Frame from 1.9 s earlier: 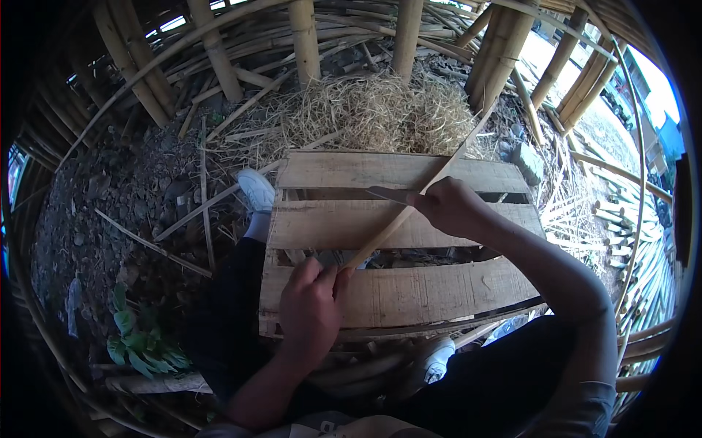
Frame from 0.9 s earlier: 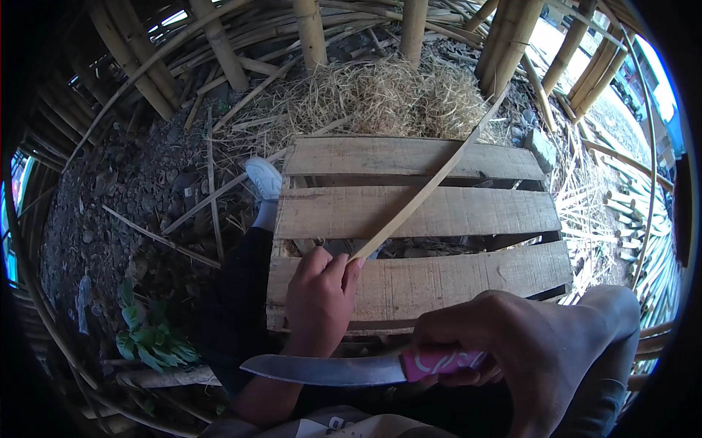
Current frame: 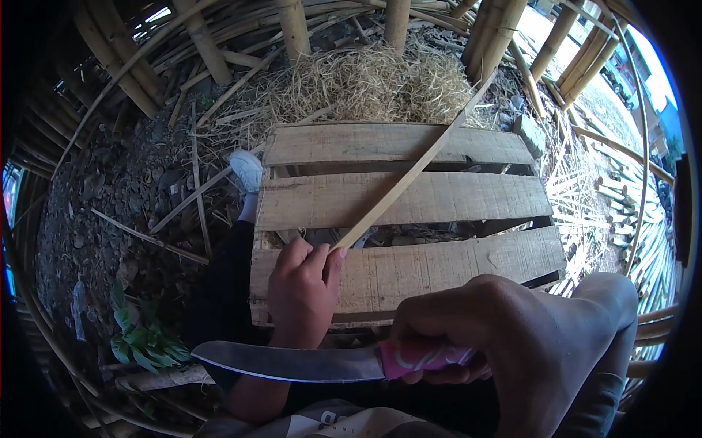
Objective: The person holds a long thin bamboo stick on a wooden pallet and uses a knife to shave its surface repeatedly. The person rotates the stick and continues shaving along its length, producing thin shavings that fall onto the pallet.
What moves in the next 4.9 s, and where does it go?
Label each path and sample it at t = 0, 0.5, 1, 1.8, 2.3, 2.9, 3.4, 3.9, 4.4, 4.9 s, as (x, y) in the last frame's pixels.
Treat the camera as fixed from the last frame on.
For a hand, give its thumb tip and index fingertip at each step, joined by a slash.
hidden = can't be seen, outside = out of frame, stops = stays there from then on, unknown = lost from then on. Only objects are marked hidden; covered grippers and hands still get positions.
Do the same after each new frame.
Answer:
knife with pink handle: (353, 364) (403, 168) (414, 153) (437, 146) (419, 157) (439, 141) (447, 134) (435, 139) (422, 151) (434, 145)
right hand: outside/(443, 368) (402, 197)/(431, 214) (412, 185)/(431, 204) (444, 143)/(456, 153) (427, 153)/(452, 178) (440, 143)/(466, 167) (448, 136)/(472, 160) (438, 139)/(458, 160) (429, 153)/(451, 175) (438, 145)/(460, 172)

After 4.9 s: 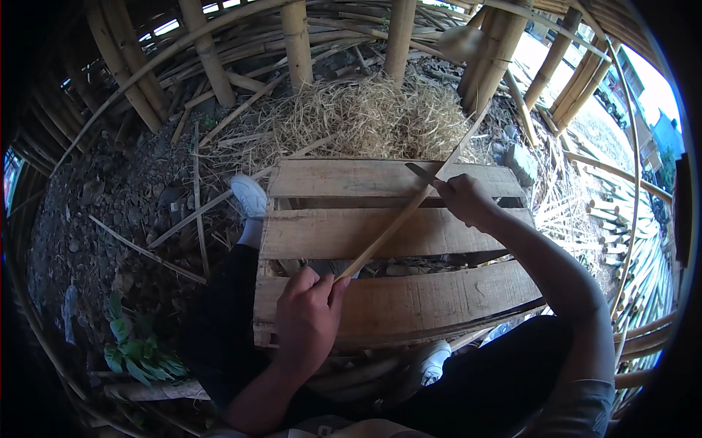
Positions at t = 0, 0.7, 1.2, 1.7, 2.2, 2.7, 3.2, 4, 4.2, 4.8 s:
knife with pink handle: (433, 181) (443, 173) (446, 168) (447, 165) (435, 174) (433, 179) (441, 172) (426, 185) (439, 176) (418, 195)
right hand: (437, 181)/(456, 207) (443, 174)/(461, 199) (450, 167)/(468, 189) (446, 169)/(458, 188) (444, 174)/(457, 193) (437, 179)/(458, 201) (439, 174)/(458, 198) (436, 181)/(453, 204) (431, 185)/(450, 207) (426, 192)/(444, 215)

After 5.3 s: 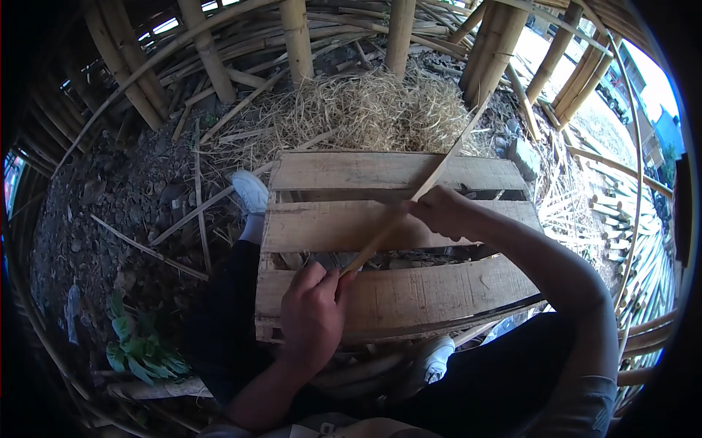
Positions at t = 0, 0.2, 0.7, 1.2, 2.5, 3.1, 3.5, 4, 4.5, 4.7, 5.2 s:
knife with pink handle: (404, 205) (401, 208) (402, 206) (423, 182) (425, 181) (423, 183) (437, 164) (447, 157) (459, 142) (424, 183) (423, 209)
right hand: (415, 191)/(432, 216) (411, 193)/(422, 205) (413, 197)/(426, 211) (431, 183)/(445, 207) (434, 175)/(451, 202) (432, 175)/(452, 204) (433, 173)/(449, 201) (443, 174)/(452, 194) (456, 152)/(464, 179) (441, 177)/(454, 201) (439, 190)/(451, 213)

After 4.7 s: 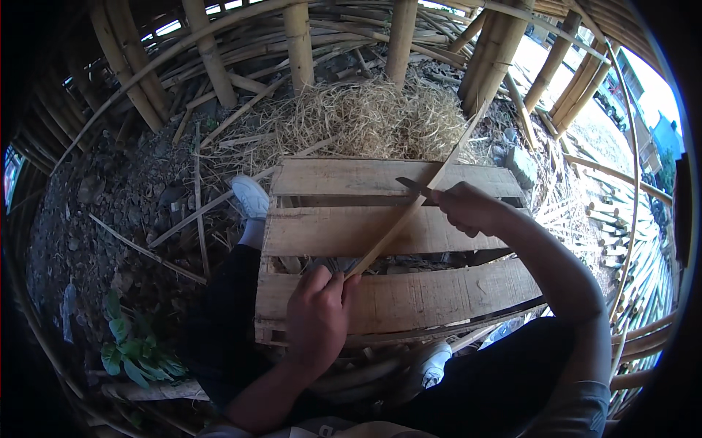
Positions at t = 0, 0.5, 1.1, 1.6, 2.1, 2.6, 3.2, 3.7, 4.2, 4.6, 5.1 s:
knife with pink handle: (424, 191) (423, 216) (425, 206) (426, 208) (432, 185) (432, 188) (421, 192) (422, 193) (430, 185) (426, 190) (417, 195)
right hand: (441, 185)/(453, 209) (439, 198)/(450, 220) (439, 194)/(456, 218) (434, 204)/(446, 227) (434, 184)/(449, 209) (430, 182)/(449, 214) (429, 190)/(452, 216) (429, 190)/(454, 214) (426, 190)/(450, 217) (425, 193)/(446, 221) (427, 189)/(450, 217)

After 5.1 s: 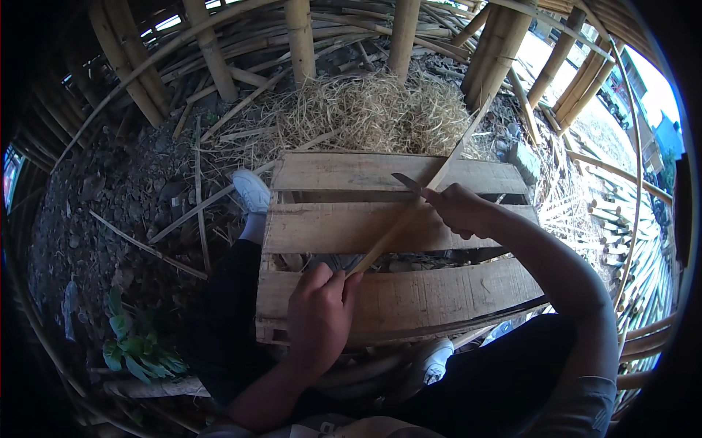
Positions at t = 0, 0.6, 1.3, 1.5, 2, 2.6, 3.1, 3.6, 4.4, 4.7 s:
long thin bamboo stick: (411, 210) (412, 208) (420, 215) (427, 217) (414, 215) (412, 218) (408, 215) stops
knife with pink handle: (420, 189) (420, 190) (400, 235) (410, 243) (417, 233) (439, 177) (434, 171) (428, 180) (403, 204) (413, 186)
left hand: (357, 281)/(345, 284) (357, 281)/(345, 285) (364, 301)/(358, 289) (364, 316)/(365, 301) (380, 254)/(392, 273) (376, 254)/(385, 275) (372, 253)/(380, 272) (370, 255)/(376, 270) stops
right hand: (431, 184)/(454, 213) (428, 187)/(452, 214) (413, 233)/(408, 228) (421, 235)/(417, 235) (424, 227)/(426, 217) (443, 181)/(454, 203) (437, 181)/(449, 207) (425, 186)/(440, 215) (418, 199)/(425, 217) (419, 199)/(428, 218)

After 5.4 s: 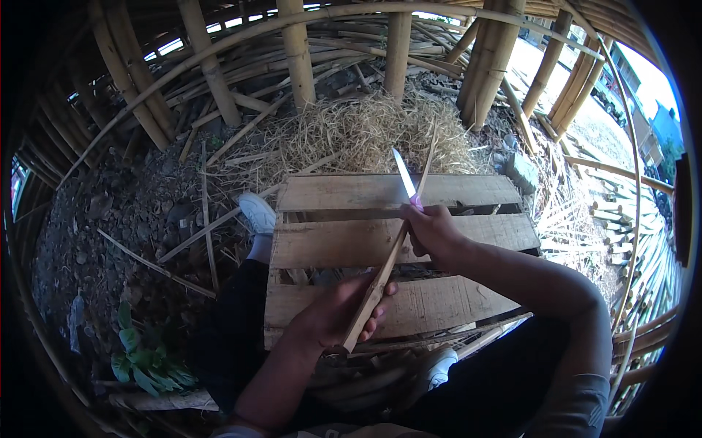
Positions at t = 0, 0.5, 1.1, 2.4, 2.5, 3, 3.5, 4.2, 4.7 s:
long thin bamboo stick: (404, 230) (408, 218) (405, 215) (399, 215) (398, 215) (394, 218) (397, 217) (393, 219) (400, 211)
knife with pink handle: (411, 193) (415, 189) (421, 197) (407, 196) (384, 225) (384, 231) (377, 234) (365, 233) (358, 224)
left hand: (373, 265)/(389, 293) (352, 258)/(382, 284) (342, 265)/(357, 286) (342, 266)/(358, 279) (344, 266)/(360, 279) (347, 273)/(350, 282) (345, 264)/(349, 282) stops
right hand: (402, 206)/(407, 229) (410, 194)/(414, 221) (416, 198)/(439, 227) (405, 208)/(420, 232) (399, 214)/(413, 237) (395, 225)/(418, 259) (386, 231)/(402, 258) (378, 245)/(390, 264) (361, 248)/(377, 253)

